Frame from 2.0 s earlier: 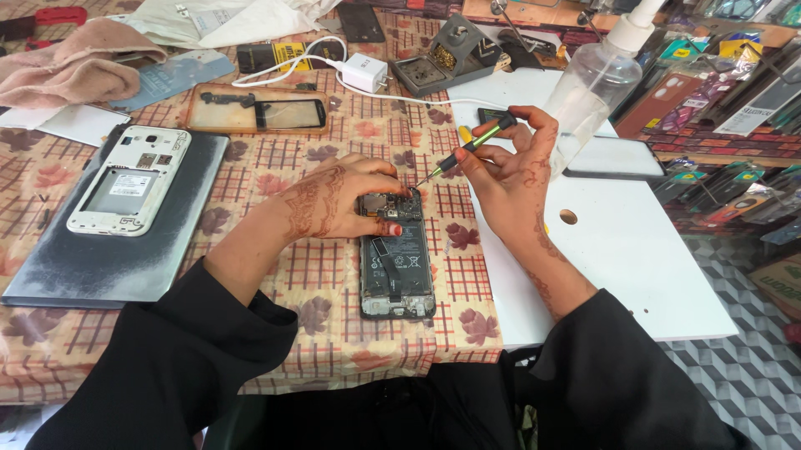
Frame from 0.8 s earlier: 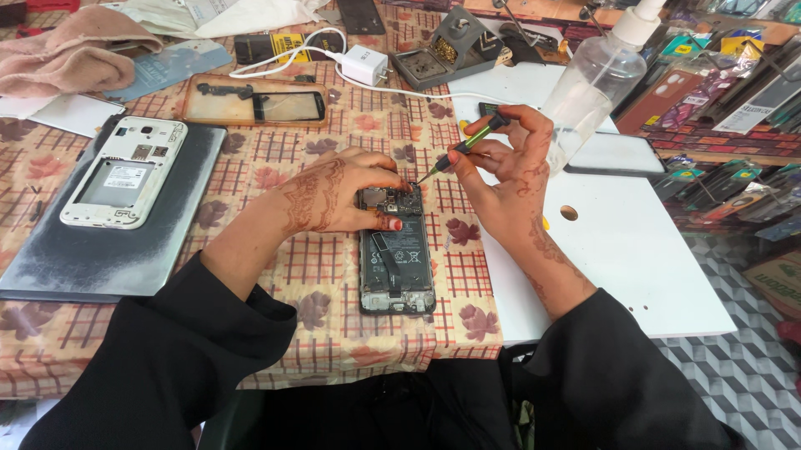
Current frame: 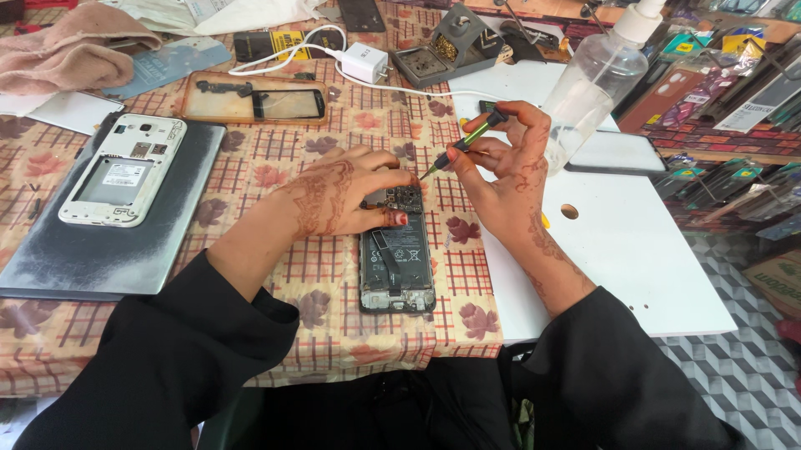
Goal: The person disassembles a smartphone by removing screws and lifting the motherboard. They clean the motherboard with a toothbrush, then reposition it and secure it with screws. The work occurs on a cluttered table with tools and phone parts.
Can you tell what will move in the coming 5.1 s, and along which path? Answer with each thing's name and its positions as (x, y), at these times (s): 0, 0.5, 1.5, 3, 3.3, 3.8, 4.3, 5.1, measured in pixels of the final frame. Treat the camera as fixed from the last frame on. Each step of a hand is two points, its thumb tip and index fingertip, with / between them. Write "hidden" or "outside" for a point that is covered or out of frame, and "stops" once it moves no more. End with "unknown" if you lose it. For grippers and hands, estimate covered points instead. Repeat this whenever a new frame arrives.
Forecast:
left hand: (396, 227)/(411, 182) (392, 219)/(404, 178) (393, 225)/(403, 187) (398, 215)/(410, 183) (389, 213)/(403, 182) (395, 210)/(399, 179) (397, 209)/(398, 180) (399, 215)/(416, 186)
right hand: (454, 155)/(501, 106) (463, 152)/(515, 102) (459, 152)/(509, 102) (458, 152)/(508, 102) (459, 151)/(511, 101) (460, 150)/(509, 102) (460, 151)/(509, 100) (463, 145)/(517, 98)

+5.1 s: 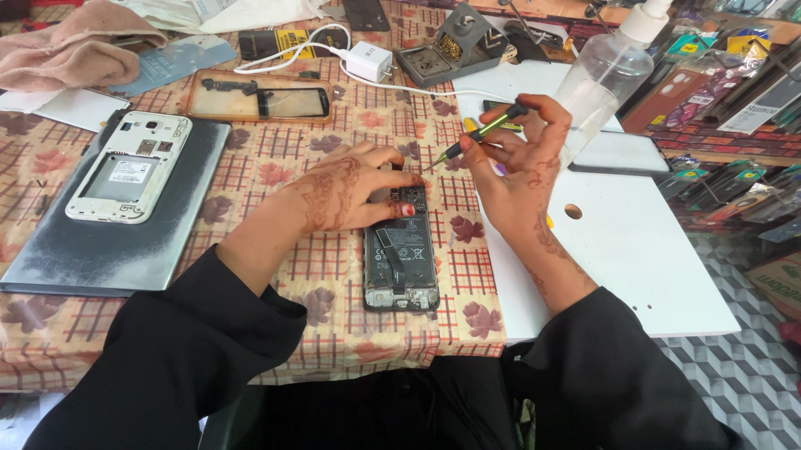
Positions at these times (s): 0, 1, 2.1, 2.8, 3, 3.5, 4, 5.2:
green and black precision screwdriver: (476, 135) (468, 141) (471, 137) (471, 136) (471, 136) (470, 136) (445, 141) (449, 136)
left hand: (402, 215)/(418, 185) (387, 206)/(401, 177) (389, 207)/(398, 177) (390, 207)/(399, 177) (388, 209)/(399, 178) (388, 208)/(399, 178) (393, 220)/(403, 178) (396, 219)/(410, 189)
right hand: (466, 144)/(521, 98) (463, 148)/(513, 99) (466, 136)/(517, 94) (463, 137)/(514, 95) (464, 138)/(515, 96) (462, 139)/(511, 92) (431, 155)/(470, 106) (447, 149)/(480, 106)

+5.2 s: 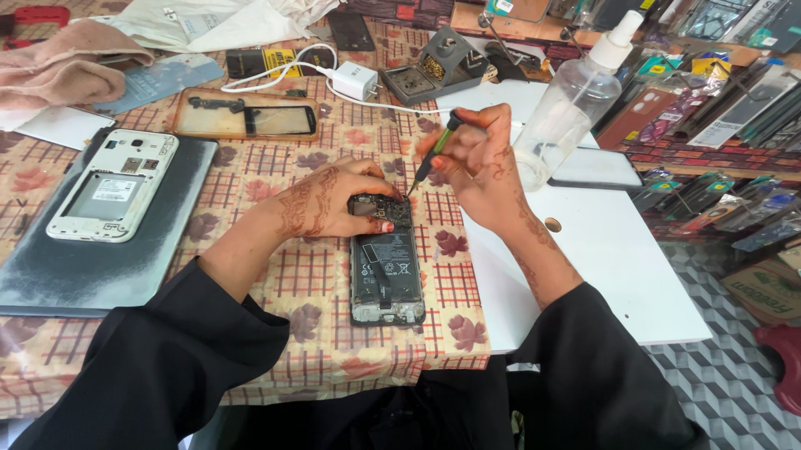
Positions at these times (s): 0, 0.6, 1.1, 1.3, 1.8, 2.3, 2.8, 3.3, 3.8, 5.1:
green and black precision screwdriver: (434, 151) (433, 158) (425, 154) (425, 155) (426, 154) (431, 153) (431, 153) (398, 183) (393, 190) (421, 169)
left hand: (383, 232)/(396, 203) (372, 244)/(375, 192) (366, 245)/(368, 193) (363, 246)/(366, 193) (348, 255)/(365, 196) (294, 163)/(309, 156) (298, 188)/(309, 184) (322, 206)/(336, 196) (316, 199)/(329, 195) (322, 201)/(359, 205)
right hand: (432, 163)/(463, 123) (422, 167)/(459, 125) (422, 170)/(448, 124) (412, 173)/(445, 122) (418, 171)/(448, 126) (425, 165)/(455, 119) (419, 162)/(460, 117) (393, 193)/(426, 163) (384, 202)/(416, 175) (411, 166)/(450, 117)

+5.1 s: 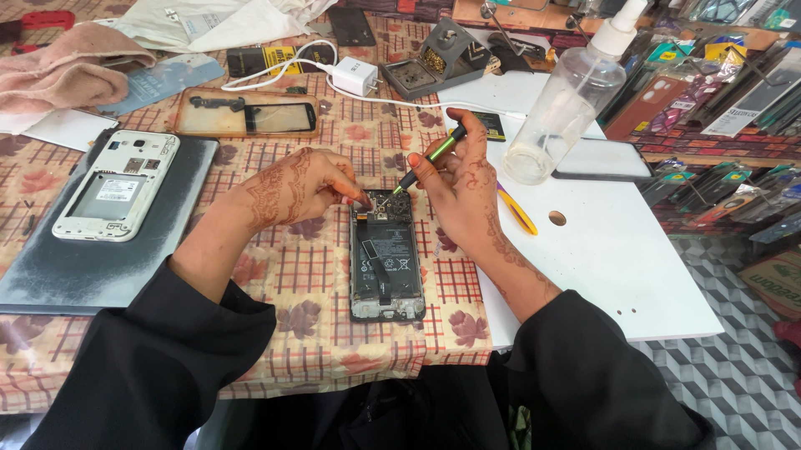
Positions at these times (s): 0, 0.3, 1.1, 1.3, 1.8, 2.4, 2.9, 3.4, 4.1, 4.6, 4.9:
green and black precision screwdriver: (424, 164) (423, 164) (422, 164) (422, 165) (429, 161) (423, 163) (420, 165) (407, 173) (390, 175) stops
left hand: (327, 198)/(364, 201) (329, 198)/(364, 201) (335, 199)/(371, 200) (335, 202)/(372, 203) (335, 200)/(369, 202) (337, 199)/(367, 200) (333, 198)/(366, 199) (334, 200)/(366, 202) (352, 205)/(364, 187) stops
right hand: (414, 161)/(454, 111) (413, 161)/(452, 112) (411, 163)/(449, 113) (411, 162)/(449, 112) (418, 156)/(457, 107) (411, 163)/(446, 108) (408, 169)/(441, 109) (399, 185)/(422, 122) (385, 204)/(409, 150) (383, 194)/(409, 143) (384, 195)/(407, 144)

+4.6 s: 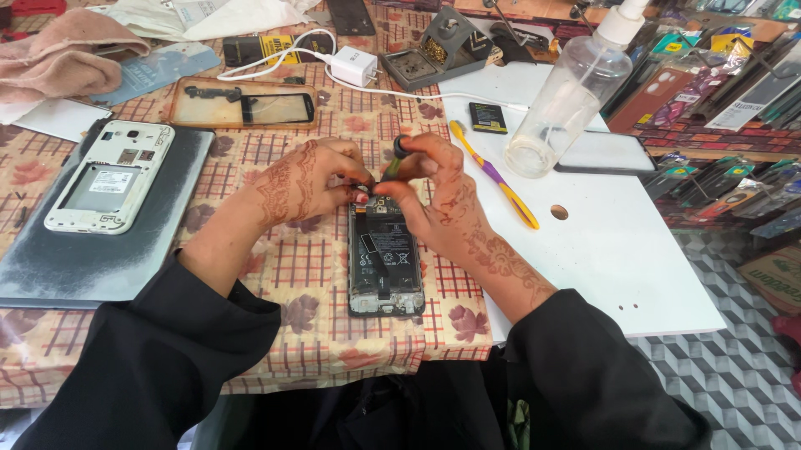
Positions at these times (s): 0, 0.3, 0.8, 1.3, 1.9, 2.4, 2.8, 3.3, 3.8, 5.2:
green and black precision screwdriver: (390, 170) (390, 169) (399, 164) (394, 167) (398, 161) (397, 167) (398, 168) (399, 163) (404, 163) (426, 147)
left hand: (357, 202)/(368, 187) (355, 201)/(369, 186) (351, 196)/(367, 184) (348, 194)/(367, 184) (346, 196)/(367, 183) (346, 198)/(367, 182) (342, 188)/(354, 178) (285, 189)/(292, 179) (322, 208)/(326, 197) (301, 187)/(308, 173)
right hand: (383, 187)/(409, 136) (384, 188)/(407, 137) (383, 197)/(427, 138) (382, 190)/(414, 135) (393, 183)/(420, 137) (383, 188)/(419, 135) (386, 187)/(421, 139) (389, 181)/(421, 139) (387, 182)/(427, 140) (421, 155)/(464, 118)

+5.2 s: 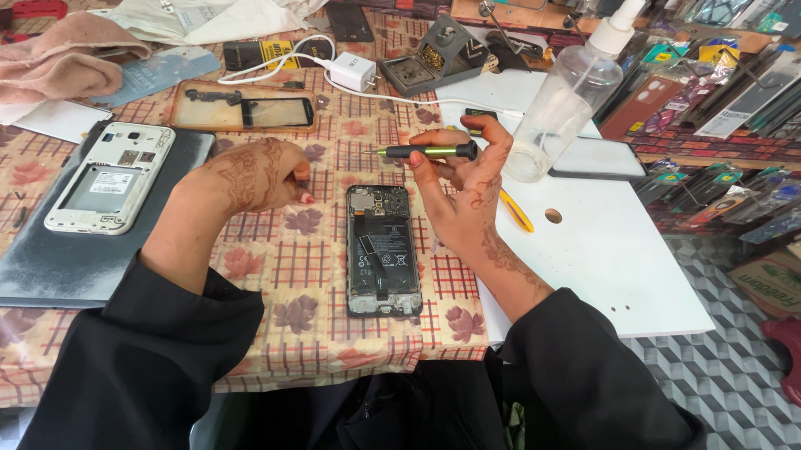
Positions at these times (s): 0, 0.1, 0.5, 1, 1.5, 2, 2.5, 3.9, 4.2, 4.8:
green and black precision screwdriver: (423, 151) (422, 154) (372, 194) (372, 200) (405, 174) (406, 174) (401, 177) (422, 171) (430, 172) (428, 177)
left hand: (298, 190)/(305, 177) (317, 205)/(302, 196) (302, 191)/(309, 179) (303, 193)/(309, 182) (317, 189)/(328, 183) (338, 244)/(351, 185) (335, 248)/(352, 185) (334, 273)/(357, 185) (337, 258)/(356, 185) (345, 223)/(341, 183)
right hand: (418, 159)/(460, 123) (417, 160)/(459, 123) (378, 202)/(395, 187) (374, 210)/(386, 192) (404, 179)/(431, 142) (409, 170)/(430, 133) (397, 178)/(415, 140) (425, 161)/(435, 140) (431, 162)/(445, 135) (428, 164)/(427, 141)

